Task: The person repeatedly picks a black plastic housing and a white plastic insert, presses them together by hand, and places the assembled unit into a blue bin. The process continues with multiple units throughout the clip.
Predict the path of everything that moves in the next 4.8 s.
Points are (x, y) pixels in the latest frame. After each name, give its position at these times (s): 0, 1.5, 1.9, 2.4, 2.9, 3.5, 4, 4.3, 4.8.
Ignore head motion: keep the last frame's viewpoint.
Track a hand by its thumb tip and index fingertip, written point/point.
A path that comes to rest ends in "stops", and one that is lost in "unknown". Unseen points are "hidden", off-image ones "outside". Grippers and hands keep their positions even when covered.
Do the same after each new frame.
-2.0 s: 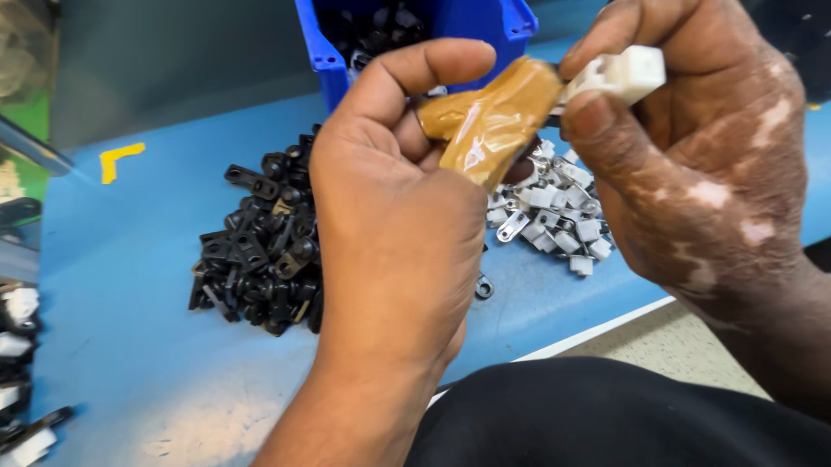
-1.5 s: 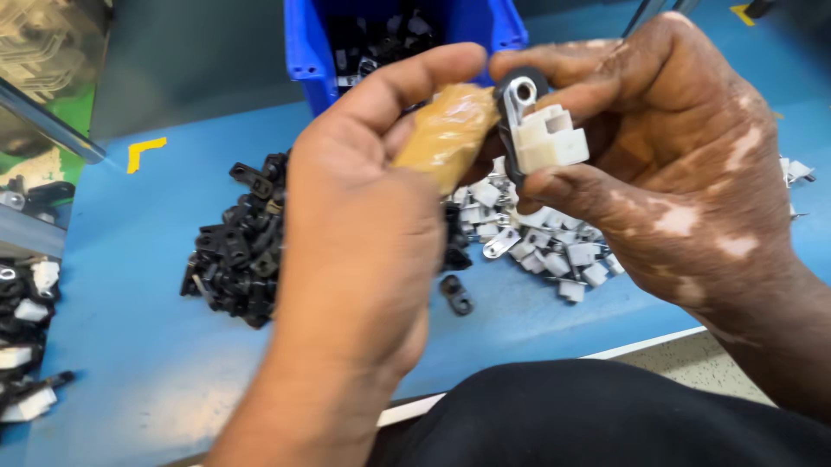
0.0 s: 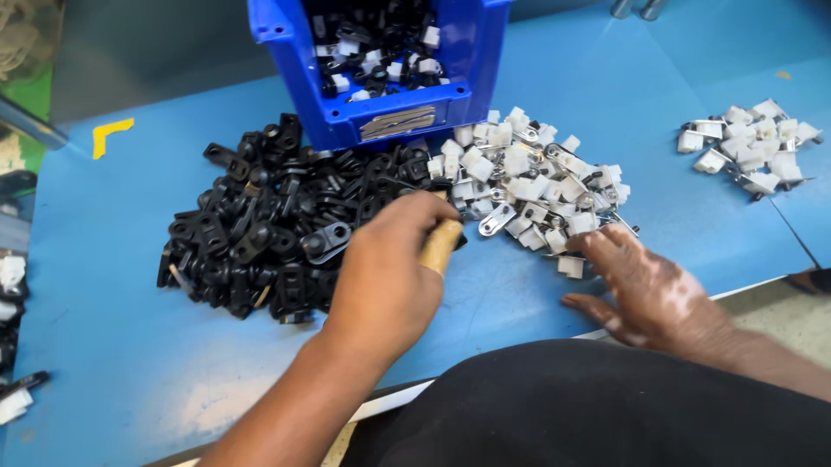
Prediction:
white plastic insert with metal plate: hidden (491, 173) (473, 116) (473, 143) (504, 123) (592, 124) (593, 114) (594, 108) (635, 113)
black plastic housing: (457, 239) (457, 176) (440, 133) (448, 159) (478, 165) (553, 144) (545, 148) (536, 146) (500, 148)
left hand: (434, 254)/(443, 227) (429, 177)/(463, 184) (449, 174)/(446, 96) (420, 192)/(425, 97) (450, 134)/(466, 116) (514, 160)/(526, 93) (507, 128)/(506, 87) (480, 176)/(487, 120) (508, 116)/(477, 49)
right hand: (579, 300)/(585, 260) (507, 199)/(500, 151) (477, 128)/(465, 106) (484, 181)/(475, 100) (505, 159)/(491, 107) (592, 167)/(603, 91) (590, 156)/(634, 96) (573, 140)/(625, 105) (555, 121)/(562, 113)

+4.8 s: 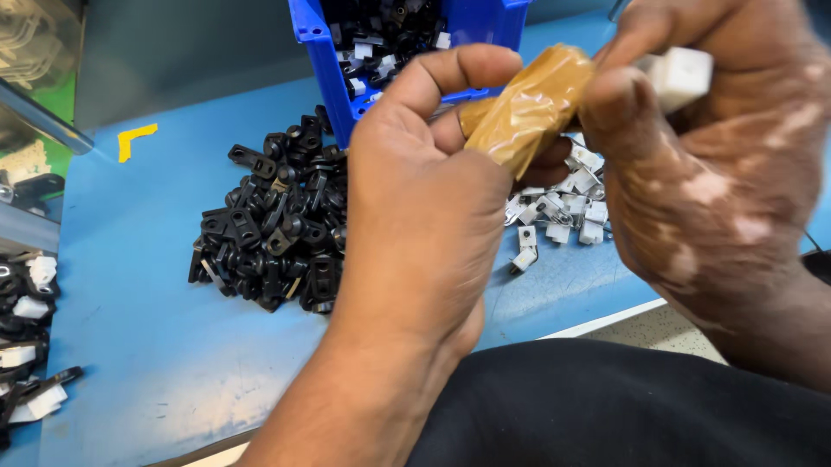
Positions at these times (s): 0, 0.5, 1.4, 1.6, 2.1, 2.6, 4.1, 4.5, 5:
white plastic insert with metal plate: (675, 78) (541, 125) (570, 111) (541, 232) hidden hidden hidden hidden hidden
black plastic housing: (547, 116) (514, 119) (552, 68) hidden hidden hidden hidden hidden hidden
white plastic insert with metal plate: (523, 259) (523, 259) (523, 259) (523, 259) (515, 270) (562, 229) (94, 216) (99, 250) (86, 303)
black plastic housing: hidden hidden hidden hidden (443, 262) (483, 330) (205, 187) (232, 215) (242, 246)
left hand: (560, 83)/(527, 24) (495, 62)/(483, 37) (494, 182)/(480, 118) (427, 262)/(413, 224) (439, 300)/(452, 274) (468, 334)/(486, 310) (220, 228)/(184, 157) (190, 231)/(205, 196) (217, 231)/(201, 197)
right hand: (601, 88)/(601, 85) (539, 160)/(567, 91) (533, 168)/(580, 105) (547, 245)/(513, 209) (516, 299)/(500, 261) (562, 244)/(553, 197) (211, 193)/(217, 145) (232, 231)/(238, 160) (230, 258)/(262, 173)

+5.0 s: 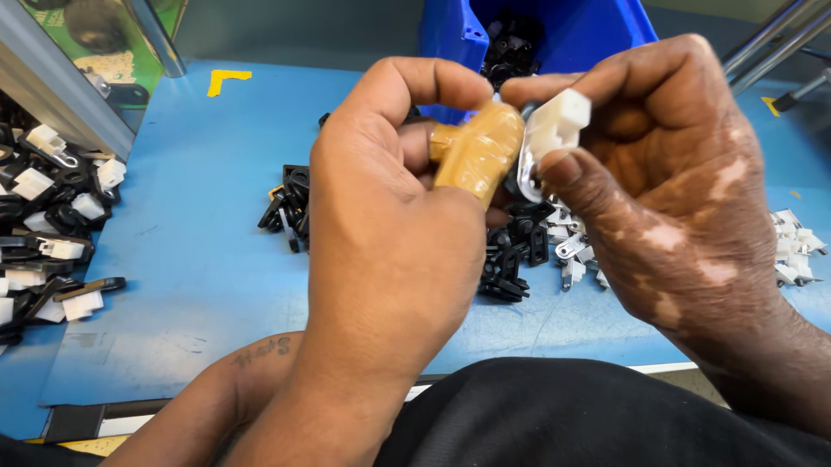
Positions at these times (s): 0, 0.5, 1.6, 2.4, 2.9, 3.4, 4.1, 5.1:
white plastic insert with metal plate: (556, 127) (689, 113) outside outside hidden hidden hidden hidden
black plastic housing: (519, 156) (612, 142) outside (816, 142) hidden hidden hidden hidden
white plastic insert with metal plate: hidden hidden hidden hidden hidden (599, 293) (714, 190) (799, 163)
black plastic housing: hidden hidden hidden hidden hidden (567, 208) (661, 210) (754, 202)
left hand: (485, 137)/(478, 103) (585, 139)/(566, 113) outside (757, 181)/(757, 130) (594, 279)/(599, 254) (570, 223)/(569, 194) (632, 204)/(651, 203) (766, 158)/(764, 124)
right hand: (552, 154)/(589, 88) (628, 153)/(675, 110) outside (825, 193)/outside (678, 196)/(662, 178) (590, 307)/(582, 291) (729, 213)/(728, 172) (799, 199)/(821, 155)

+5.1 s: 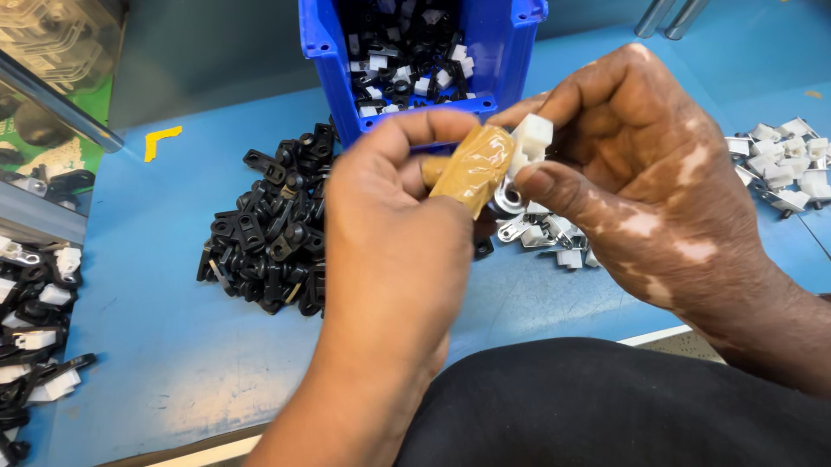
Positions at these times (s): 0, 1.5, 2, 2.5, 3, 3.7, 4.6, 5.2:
white plastic insert with metal plate: (528, 145) (549, 161) (572, 140) hidden hidden hidden hidden hidden
black plastic housing: (501, 195) (540, 107) (568, 92) (451, 62) hidden hidden hidden hidden
white plastic insert with metal plate: hidden hidden hidden hidden (512, 226) (514, 191) (549, 164) (532, 117)
black plastic housing: hidden hidden hidden hidden hidden (498, 218) (516, 187) (509, 137)
left hand: (495, 148)/(490, 110) (495, 139)/(479, 94) (502, 173)/(494, 112) (382, 256)/(361, 228) (376, 232)/(390, 212) (476, 204)/(494, 193) (480, 186)/(515, 187) (493, 156)/(485, 72)
right hand: (534, 185)/(551, 130) (517, 197)/(558, 102) (542, 207)/(599, 112) (555, 118)/(580, 50) (516, 241)/(512, 217) (519, 201)/(527, 188) (568, 189)/(553, 146) (545, 152)/(541, 103)

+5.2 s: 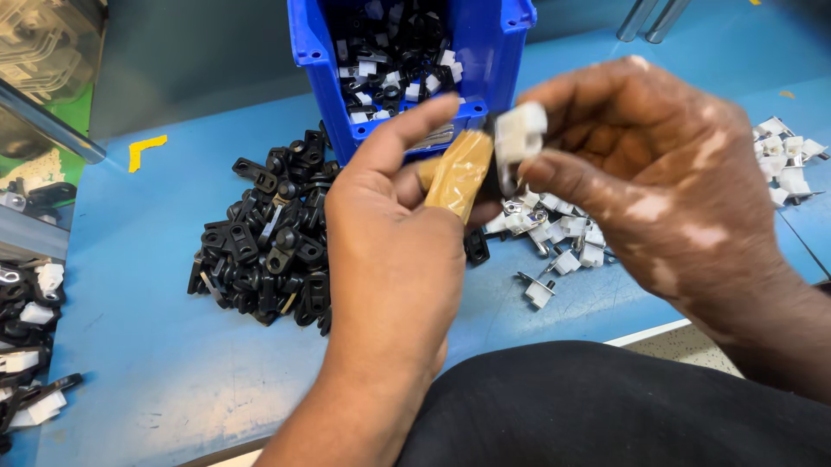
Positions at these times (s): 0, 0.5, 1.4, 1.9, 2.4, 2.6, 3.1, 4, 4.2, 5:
white plastic insert with metal plate: (519, 134) (566, 107) (612, 73) (533, 134) (546, 172) (558, 197) (566, 196) hidden hidden hidden
black plastic housing: (497, 153) (528, 133) (534, 92) (496, 156) (528, 149) (532, 161) (541, 184) hidden hidden hidden
white plastic insert with metal plate: hidden hidden hidden hidden hidden hidden hidden (540, 174) (544, 198) (539, 181)
black plastic housing: hidden hidden hidden hidden hidden hidden hidden (458, 193) (455, 207) (472, 220)
left hand: (482, 172)/(472, 89) (496, 144)/(489, 107) (512, 91)/(495, 42) (497, 100)/(488, 35) (481, 151)/(475, 101) (501, 196)/(480, 155) (481, 218)/(496, 145) (452, 193)/(443, 175) (438, 210)/(429, 185) (455, 212)/(461, 166)
right hand: (534, 169)/(528, 120) (574, 141)/(607, 80) (580, 113)/(583, 84) (518, 157)/(532, 108) (516, 229)/(575, 133) (515, 224)/(565, 161) (551, 236)/(585, 178) (532, 185)/(554, 173) (555, 202)/(562, 197) (554, 186)/(544, 161)

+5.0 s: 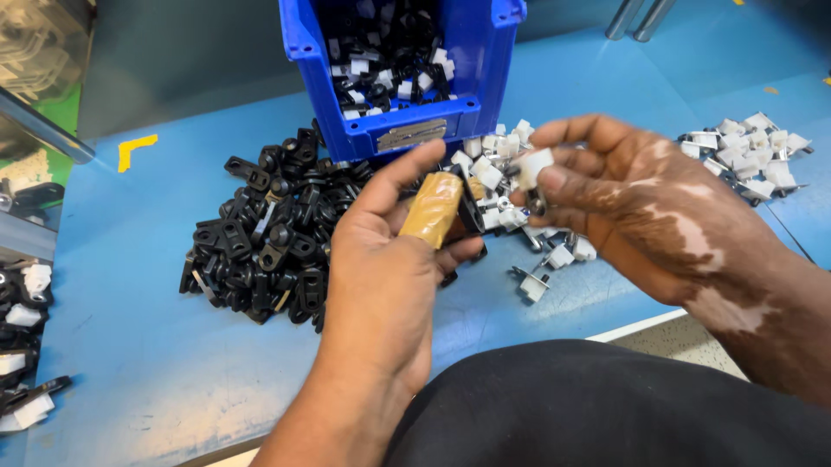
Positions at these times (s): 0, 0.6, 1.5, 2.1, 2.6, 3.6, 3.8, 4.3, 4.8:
white plastic insert with metal plate: (534, 169) (564, 131) (599, 132) (592, 150) (598, 127) (635, 111) (664, 100) (711, 77) (569, 145)
black plastic housing: (467, 208) (521, 177) (568, 148) (568, 175) (570, 171) (587, 142) (621, 115) (628, 87) (535, 156)
left hand: (450, 199)/(456, 153) (485, 170)/(507, 154) (536, 169)/(550, 88) (538, 183)/(542, 129) (563, 136)/(565, 111) (540, 142)/(537, 100) (551, 164)/(536, 121) (575, 133)/(548, 46) (523, 109)/(517, 42)
right hand: (549, 172)/(539, 148) (576, 162)/(583, 105) (620, 166)/(630, 106) (600, 182)/(603, 135) (596, 156)/(598, 106) (631, 133)/(664, 70) (644, 141)/(663, 77) (674, 110)/(667, 78) (569, 186)/(591, 124)

